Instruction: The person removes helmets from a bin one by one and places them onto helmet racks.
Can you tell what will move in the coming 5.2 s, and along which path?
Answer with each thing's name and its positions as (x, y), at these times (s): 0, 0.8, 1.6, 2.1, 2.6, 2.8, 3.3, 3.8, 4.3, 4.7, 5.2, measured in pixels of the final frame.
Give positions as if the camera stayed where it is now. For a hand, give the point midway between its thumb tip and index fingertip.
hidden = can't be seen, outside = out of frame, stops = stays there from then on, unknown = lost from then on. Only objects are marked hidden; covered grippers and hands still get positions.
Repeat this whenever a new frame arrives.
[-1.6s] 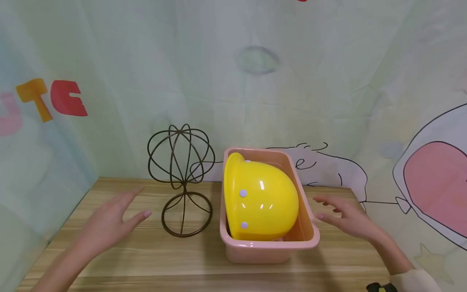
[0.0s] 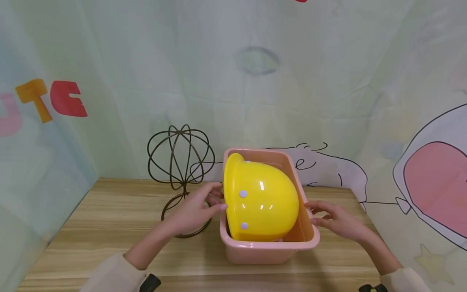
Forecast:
yellow hard hat: (260, 200) (260, 199) (260, 199) (260, 199) (262, 198) (262, 196) (260, 193) (258, 187) (255, 181) (250, 173) (241, 158)
left hand: (219, 195) (225, 196) (226, 194) (225, 195) (226, 192) (226, 189) (222, 184) (217, 176) (210, 170) (204, 160) (190, 148)

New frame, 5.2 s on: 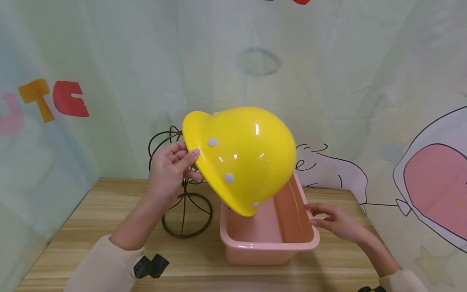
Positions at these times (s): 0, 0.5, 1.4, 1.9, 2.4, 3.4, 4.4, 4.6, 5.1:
yellow hard hat: (242, 159) (226, 143) (199, 136) (188, 145) (180, 148) (181, 152) stops
left hand: (191, 148) (173, 138) (145, 138) (137, 149) (128, 157) (129, 167) (130, 174) (131, 177) (137, 188)

